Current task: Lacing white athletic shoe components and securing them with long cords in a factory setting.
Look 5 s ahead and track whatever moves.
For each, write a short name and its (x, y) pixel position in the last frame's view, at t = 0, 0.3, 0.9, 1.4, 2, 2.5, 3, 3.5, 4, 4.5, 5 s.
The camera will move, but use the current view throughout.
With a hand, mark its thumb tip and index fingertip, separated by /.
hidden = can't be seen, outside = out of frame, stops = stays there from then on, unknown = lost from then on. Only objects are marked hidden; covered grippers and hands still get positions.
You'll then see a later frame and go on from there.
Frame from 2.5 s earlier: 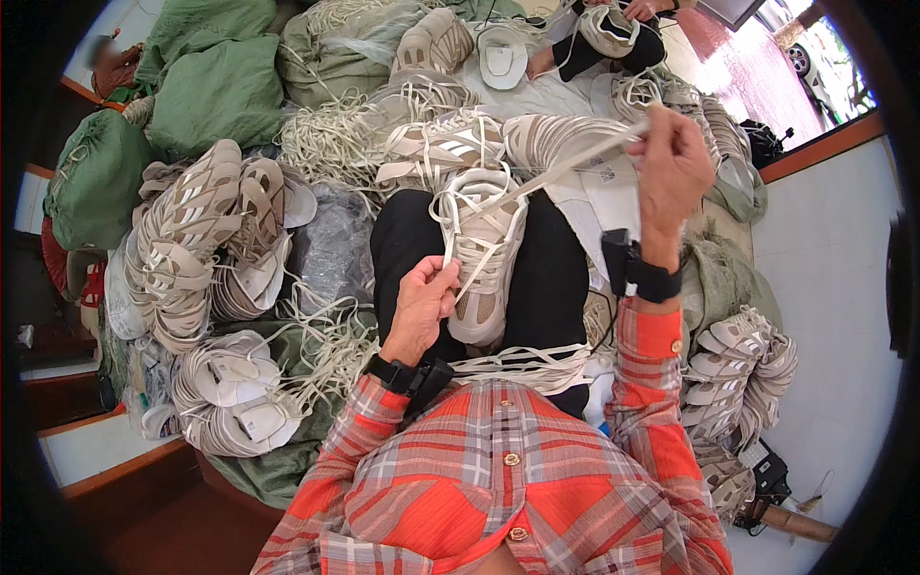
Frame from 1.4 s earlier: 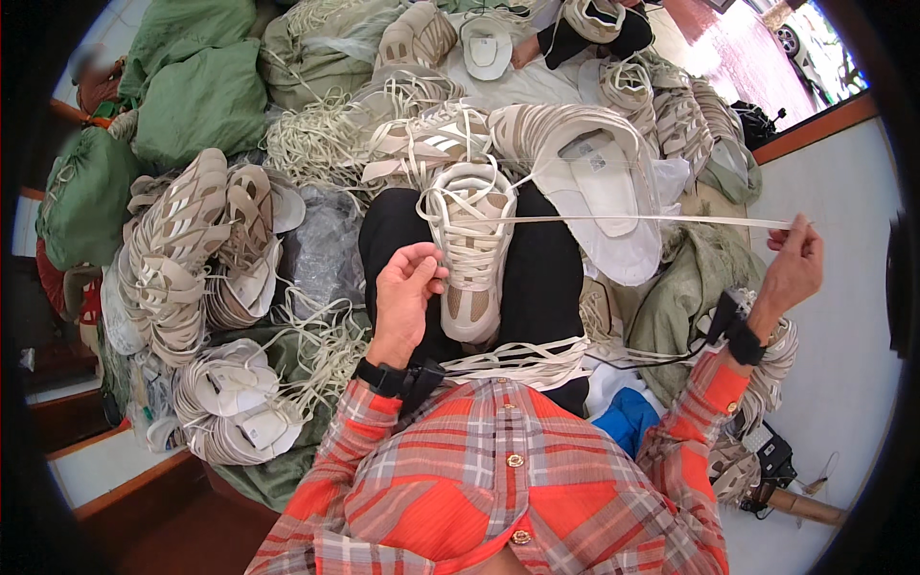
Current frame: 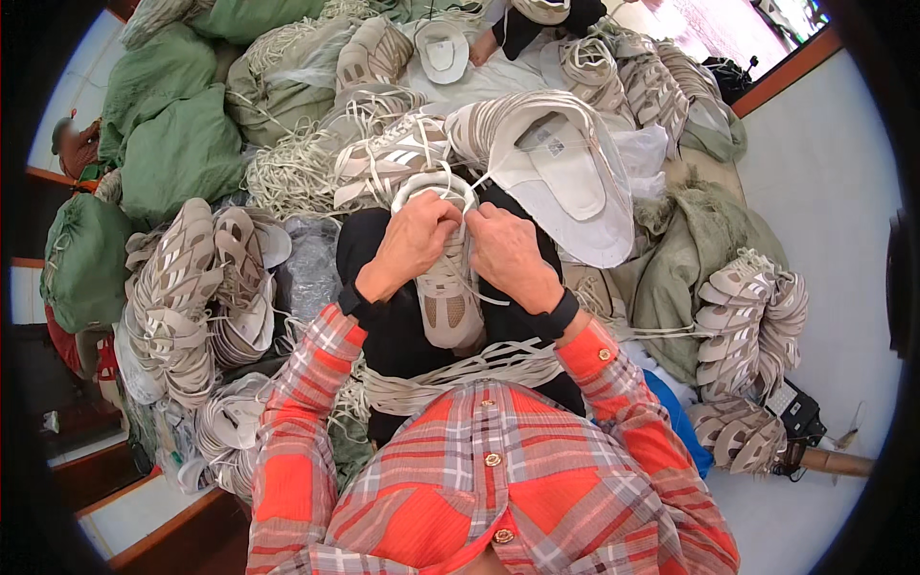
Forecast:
beige and white shoe upper: (447, 266) (448, 266) (445, 261) (435, 262) (443, 259) (443, 261) (443, 263) (437, 270) (429, 259) (414, 272) (455, 267)
cream shoelace: (454, 237) (461, 241) (437, 242) (421, 245) (437, 240) (445, 245) (439, 251) (444, 233) (425, 227) (411, 257) (452, 253)
left hand: (452, 225)/(454, 222) (458, 225)/(458, 221) (415, 222)/(414, 239) (295, 252)/(307, 246) (440, 196)/(439, 190) (430, 215)/(439, 213) (419, 215)/(434, 219) (458, 195)/(443, 197) (411, 183)/(413, 184) (420, 254)/(418, 240) (447, 204)/(438, 199)
right hand: (479, 237)/(476, 227) (481, 232)/(481, 233) (484, 243)/(487, 235) (488, 284)/(491, 274) (444, 283)/(450, 274) (478, 234)/(490, 233) (467, 262)/(476, 260) (452, 253)/(465, 250) (431, 181)/(439, 182) (421, 250)/(410, 234) (596, 196)/(623, 141)

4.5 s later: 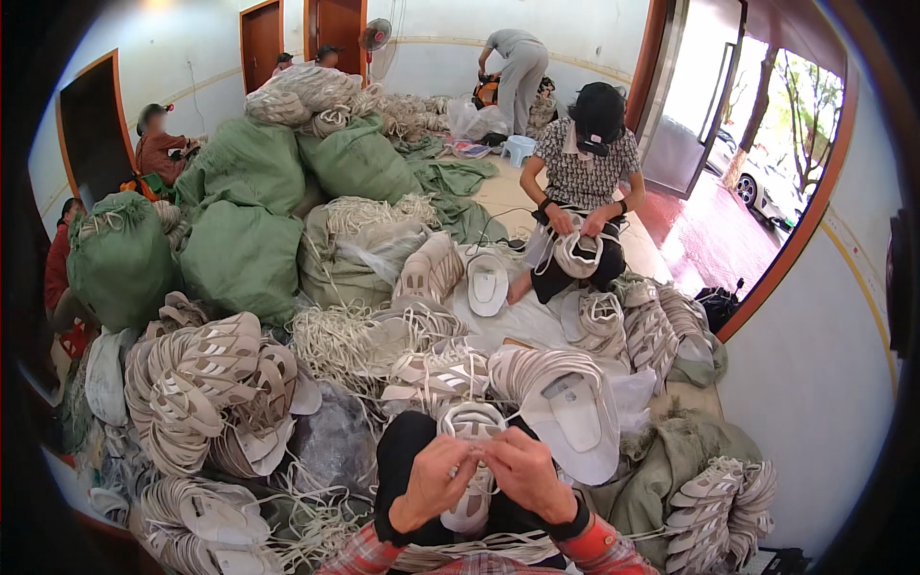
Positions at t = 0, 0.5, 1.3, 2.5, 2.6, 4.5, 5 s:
beige and white shoe upper: (470, 467) (469, 471) (438, 381) stops
cream shoelace: (473, 457) (469, 460) (442, 370) stops
beige and white shoe upper: (569, 414) (572, 418) (555, 437) (467, 475) (468, 472) (488, 472) (488, 472)
cream shoelace: hidden hidden hidden hidden hidden (437, 501) (465, 542)
left hand: (474, 456)/(476, 447) (477, 423)/(466, 416) (535, 381)/(540, 378) (462, 445)/(456, 432) (461, 441)/(457, 429) (91, 352)/(99, 352) (240, 481)/(229, 487)
right hand: (480, 454)/(477, 442) (593, 431)/(619, 390) (587, 416)/(584, 395) (493, 447)/(497, 437) (490, 446)/(495, 437) (630, 495)/(628, 496) (692, 493)/(689, 488)

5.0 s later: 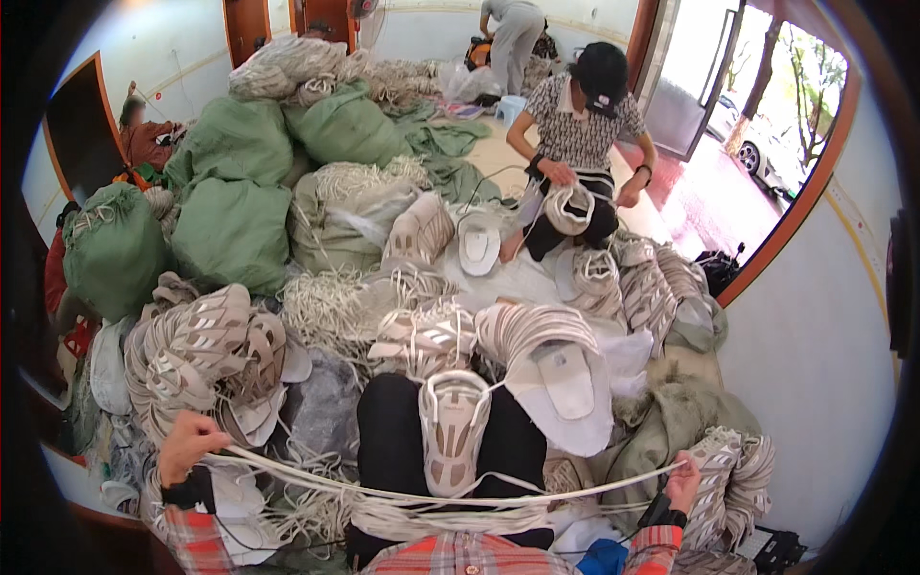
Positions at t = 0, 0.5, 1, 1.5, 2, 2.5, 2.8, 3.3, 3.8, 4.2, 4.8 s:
beige and white shoe upper: (454, 433) (451, 424) (445, 419) (446, 418) (450, 418) (452, 415) (453, 408) (455, 419) (455, 419) (455, 419) (451, 404)
cream shoelace: (448, 500) (448, 488) (451, 489) (454, 492) (455, 492) (455, 488) (455, 490) (427, 446) (416, 443) (373, 452) (398, 435)
left hand: (226, 442)/(217, 450) (433, 440)/(428, 431) (436, 444)/(431, 429) (438, 447)/(433, 429) (442, 452)/(436, 430) (440, 451)/(434, 427) (441, 442)/(445, 430) (357, 431)/(360, 431) (249, 387)/(244, 376) (78, 412)/(66, 402) (485, 407)/(485, 411)
right hand: (688, 456)/(684, 450) (472, 442)/(473, 440) (466, 451)/(468, 447) (470, 455)/(464, 449) (469, 457)/(462, 442) (460, 445)/(462, 436) (461, 446)/(468, 436) (485, 475)/(490, 483) (583, 469)/(568, 488) (677, 417)/(677, 418) (483, 444)/(486, 437)

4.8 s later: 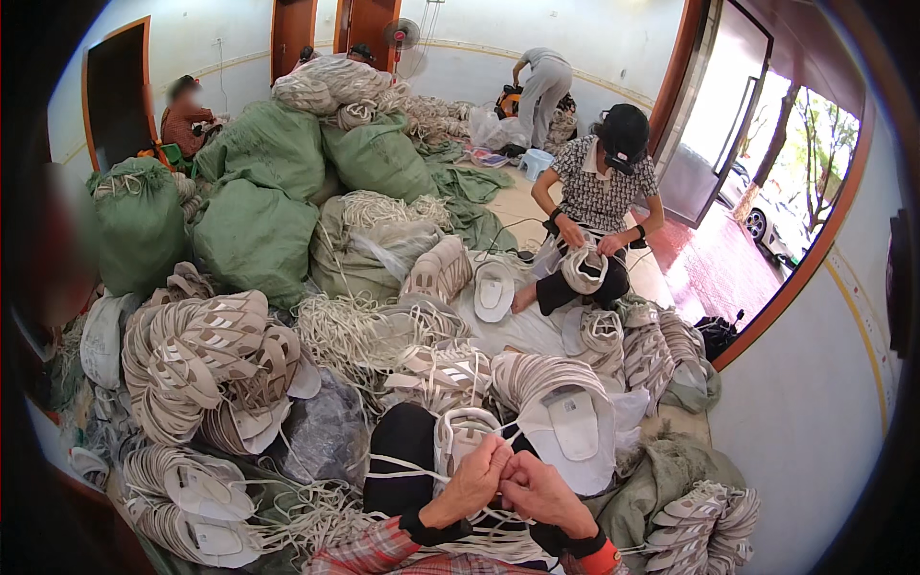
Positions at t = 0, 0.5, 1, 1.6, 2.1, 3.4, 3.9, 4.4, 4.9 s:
cream shoelace: (417, 471) (504, 465) (489, 489) (485, 499) (532, 463) (448, 402) (507, 401) (530, 418) (535, 434)
bundle of cream shoelaces: (482, 546) (482, 546) (482, 546) (482, 546) (482, 546) (497, 550) (571, 561) (455, 540) (460, 544)
left hand: (504, 453)/(502, 457) (434, 469)/(429, 473) (469, 462)/(472, 457) (488, 480)/(492, 473) (402, 452)/(402, 445) (553, 520)/(555, 505) outside outside (458, 491)/(457, 477)
right hand: (499, 487)/(501, 481) (642, 431)/(630, 398) (526, 462)/(521, 454) (497, 471)/(494, 467) (596, 415)/(585, 409) (799, 457)/(790, 449) (818, 489)/(811, 479) (789, 426)/(779, 416) (791, 375)/(778, 361)

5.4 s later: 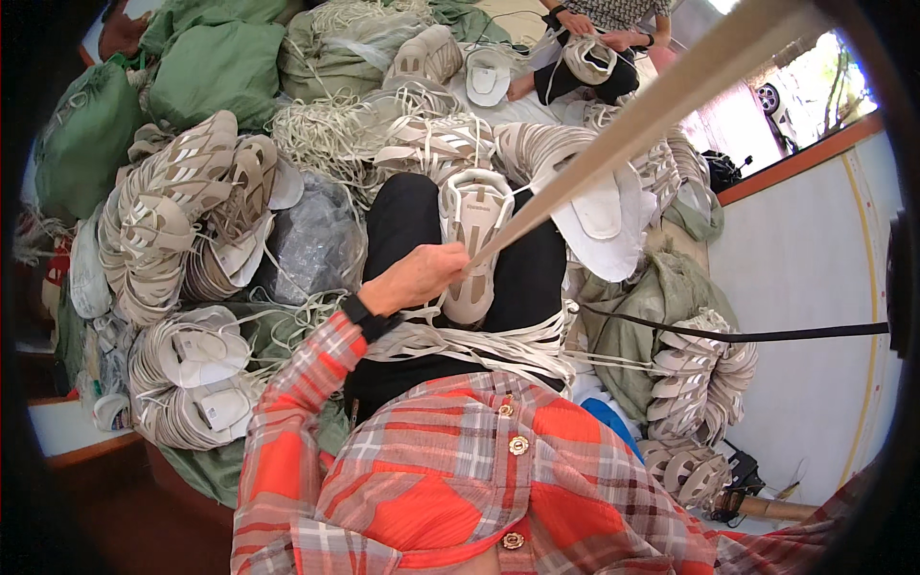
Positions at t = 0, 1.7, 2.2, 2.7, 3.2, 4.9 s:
cream shoelace: (539, 210) (475, 277) (474, 274) (510, 288) (485, 277) (419, 170)
left hand: (461, 277)/(458, 270) (477, 270)/(481, 264) (466, 265)/(465, 271) (461, 264)/(468, 249) (461, 264)/(468, 248) unknown
right hand: (838, 251)/(827, 229) (490, 280)/(495, 278) (491, 280)/(491, 278) (571, 304)/(563, 292) (504, 293)/(506, 286) (463, 218)/(465, 231)

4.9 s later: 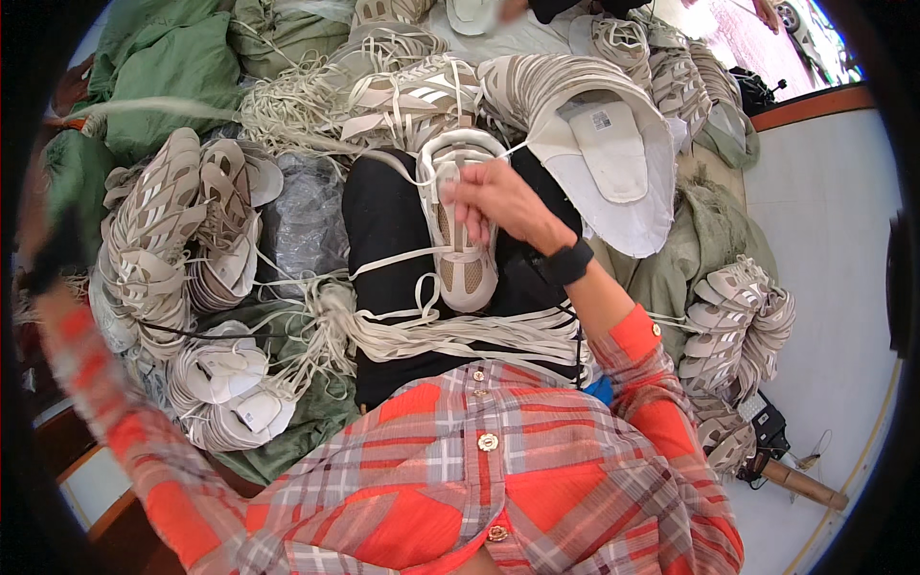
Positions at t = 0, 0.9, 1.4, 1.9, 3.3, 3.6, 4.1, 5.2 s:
cream shoelace: (374, 158) (368, 291) (340, 330) (438, 242) (454, 240) (454, 234) (515, 239) (442, 244)
right hand: (438, 204)/(444, 219) (532, 237)/(549, 245) (537, 309)/(535, 305) (453, 240)/(447, 234) (492, 178)/(485, 161) (510, 151)/(492, 147) (851, 261)/(851, 269) (501, 247)/(501, 244)

